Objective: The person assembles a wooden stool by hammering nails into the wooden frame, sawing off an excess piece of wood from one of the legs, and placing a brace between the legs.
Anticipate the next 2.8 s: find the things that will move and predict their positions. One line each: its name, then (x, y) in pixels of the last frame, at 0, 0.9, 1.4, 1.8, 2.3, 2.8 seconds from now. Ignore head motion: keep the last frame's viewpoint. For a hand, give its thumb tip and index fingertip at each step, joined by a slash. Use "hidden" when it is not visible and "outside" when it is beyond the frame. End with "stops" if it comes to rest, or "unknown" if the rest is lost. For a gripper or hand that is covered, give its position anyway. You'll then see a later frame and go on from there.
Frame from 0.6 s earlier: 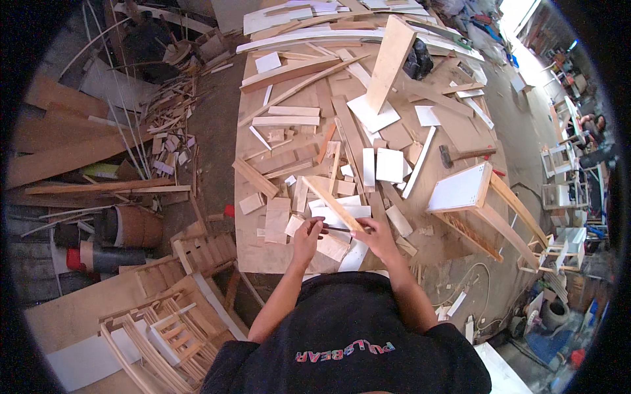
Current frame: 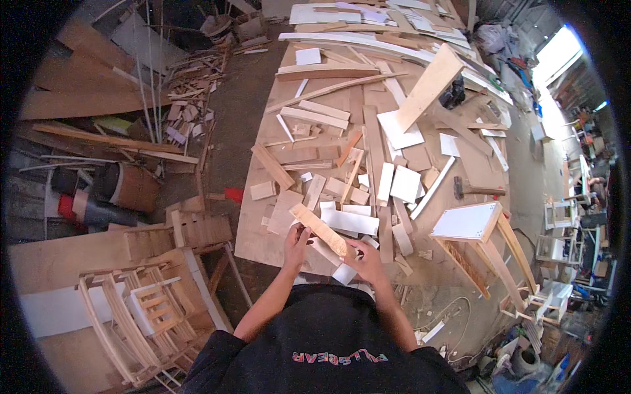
short light wooden slat: (320, 230) (280, 238) (266, 236) (241, 219) stops
left hand: (307, 229)/(306, 223) (264, 239)/(264, 231) (244, 230)/(246, 221) (226, 214)/(226, 207) (210, 208)/(210, 200) (212, 203)/(212, 196)
right hand: (340, 260)/(348, 243) (309, 262)/(313, 245) (290, 266)/(295, 250) (264, 245)/(271, 226) (267, 241)/(271, 221) (266, 240)/(270, 222)

